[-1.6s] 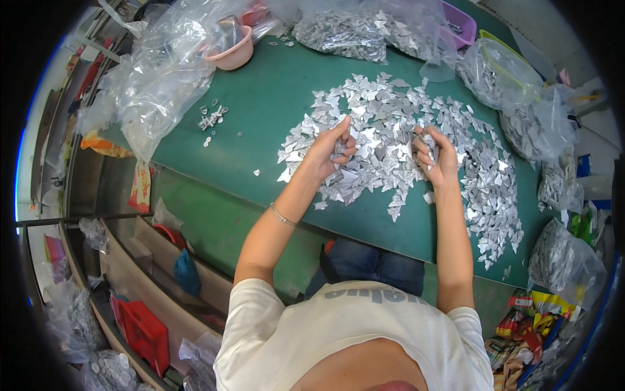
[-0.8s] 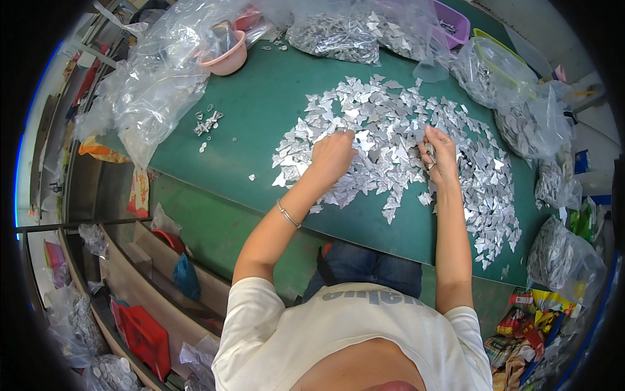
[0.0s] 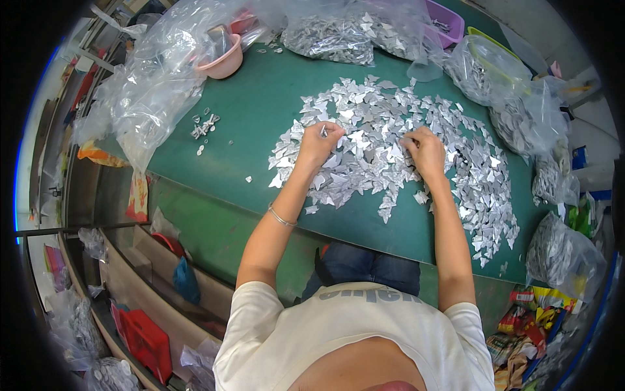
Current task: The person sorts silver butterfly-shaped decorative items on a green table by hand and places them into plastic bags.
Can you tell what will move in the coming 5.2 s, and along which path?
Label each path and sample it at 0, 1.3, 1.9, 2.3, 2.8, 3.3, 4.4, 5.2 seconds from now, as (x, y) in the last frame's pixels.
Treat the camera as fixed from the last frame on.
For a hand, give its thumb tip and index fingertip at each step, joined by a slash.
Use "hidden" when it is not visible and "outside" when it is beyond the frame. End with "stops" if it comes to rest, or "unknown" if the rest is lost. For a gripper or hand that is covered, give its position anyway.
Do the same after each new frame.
handful of silver butterfly pieces: (325, 134) (382, 202) (390, 199) (417, 171) (409, 174) (394, 180) (370, 177) (391, 52)
left hand: (343, 137)/(340, 135) (383, 185)/(390, 187) (394, 184)/(398, 174) (392, 161)/(402, 163) (407, 152)/(416, 164) (382, 160)/(392, 157) (366, 156)/(375, 162) (384, 36)/(394, 40)
right hand: (403, 142)/(406, 138) (394, 132)/(402, 130) (411, 122)/(413, 115) (427, 148)/(414, 147) (398, 165)/(399, 151) (400, 171)/(404, 153) (409, 104)/(422, 87) (394, 74)/(403, 53)

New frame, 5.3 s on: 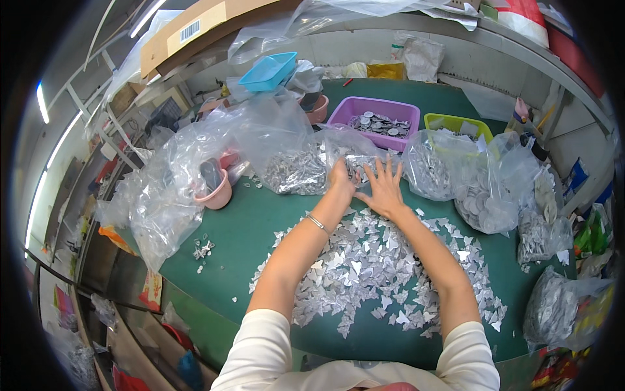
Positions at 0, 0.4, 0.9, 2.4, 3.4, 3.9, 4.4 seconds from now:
clear plastic bag of silver butterflies: (357, 156) (362, 159) (362, 162) (361, 154) (347, 179) (337, 195) (337, 195)
pile of silver butterfly pieces: (376, 264) (376, 264) (376, 264) (376, 264) (376, 264) (358, 263) (365, 259)
left hand: (342, 157)/(350, 159) (345, 144)/(351, 142) (360, 144)/(359, 149) (352, 159)/(352, 158) (329, 297)/(316, 277) (339, 320)/(352, 306) (323, 300)/(330, 292)
right hand: (357, 193)/(367, 163) (380, 189)/(378, 181) (399, 183)/(397, 179) unknown

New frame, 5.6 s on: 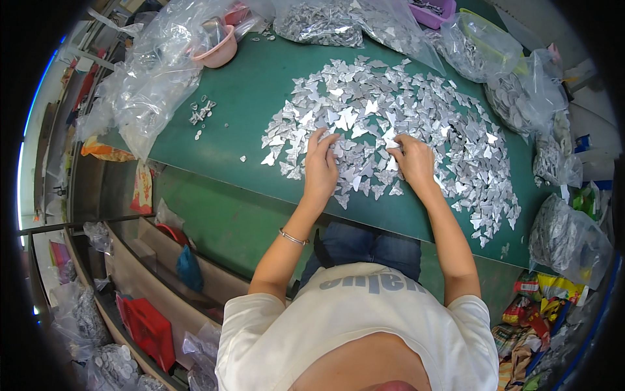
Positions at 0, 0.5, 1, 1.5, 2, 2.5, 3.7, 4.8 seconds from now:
left hand: (331, 150)/(337, 138) (379, 192)/(403, 202) (359, 177)/(352, 170) (351, 167)/(345, 155) (361, 175)/(369, 157) (344, 144)/(349, 126) (351, 194)/(367, 173) (352, 198)/(368, 183)
right hand: (391, 149)/(400, 143) (380, 221)/(384, 211) (406, 180)/(395, 163) (403, 188)/(402, 173) (415, 190)/(412, 174) (407, 190)/(413, 167) (400, 190)/(404, 162) (390, 196)/(390, 173)

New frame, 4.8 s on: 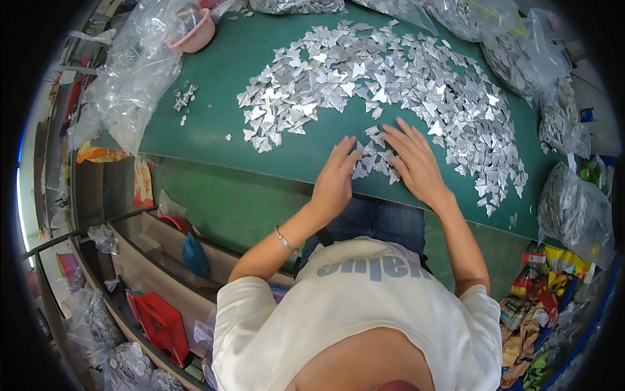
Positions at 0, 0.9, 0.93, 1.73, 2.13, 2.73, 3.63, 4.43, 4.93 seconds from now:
handful of silver butterfly pieces: (375, 159) (374, 160) (373, 160) (393, 159) (382, 159) (388, 161) (375, 161) (364, 209) (356, 204)
left hand: (345, 167)/(361, 150) (343, 151)/(366, 130) (344, 156)/(366, 135) (361, 165)/(378, 140) (349, 133)/(367, 108) (372, 175)/(380, 154) (385, 183)/(413, 199) (368, 187)/(382, 190) (354, 179)/(378, 181)
right hand: (386, 163)/(385, 139) (388, 146)/(393, 121) (387, 150)/(392, 125) (391, 127)/(393, 103) (398, 149)/(398, 123) (400, 134)/(402, 123) (396, 193)/(391, 162) (373, 233)/(363, 210) (353, 196)/(342, 174)

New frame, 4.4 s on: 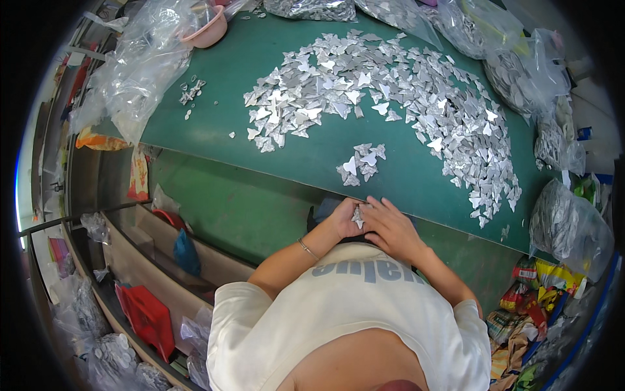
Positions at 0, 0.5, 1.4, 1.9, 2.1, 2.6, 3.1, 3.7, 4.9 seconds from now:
clear plastic bag of silver butterflies: (398, 16) (398, 16) (398, 16) outside outside outside outside (403, 14) (403, 14)
handful of silver butterfly pieces: (359, 215) (352, 210) (343, 224) (363, 74) (373, 50) (403, 29) (384, 3) hidden hidden
left hand: (364, 194)/(378, 198) (352, 185)/(375, 189) (350, 201)/(358, 201) (360, 53)/(369, 47) (373, 30)/(380, 25) (397, 14)/(405, 11) outside (380, 117)/(387, 94) (343, 163)/(350, 145)
right hand: (367, 238)/(359, 215) (350, 202)/(340, 179) (411, 85)/(423, 66) (395, 17)/(415, 13) (397, 23)/(415, 24) (392, 30)/(392, 22) outside (392, 125)/(400, 98) (400, 182)/(406, 157)

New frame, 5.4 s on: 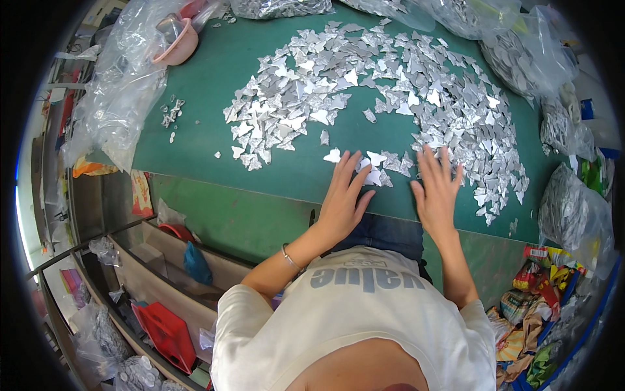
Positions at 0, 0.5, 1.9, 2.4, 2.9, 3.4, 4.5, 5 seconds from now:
handful of silver butterfly pieces: (381, 166) (374, 176) (360, 219) (372, 172) outside hidden hidden hidden
left hand: (368, 191)/(372, 166) (355, 198)/(368, 176) (354, 198)/(371, 205) (376, 143)/(387, 140) outside (378, 85)/(381, 64) (342, 185)/(350, 163) (350, 169)/(359, 160)
right hand: (410, 185)/(414, 159) (383, 201)/(387, 167) (358, 248)/(352, 235) (420, 179)/(416, 173) (417, 180)/(414, 176) (405, 86)/(415, 67) (401, 184)/(406, 157) (386, 204)/(385, 175)

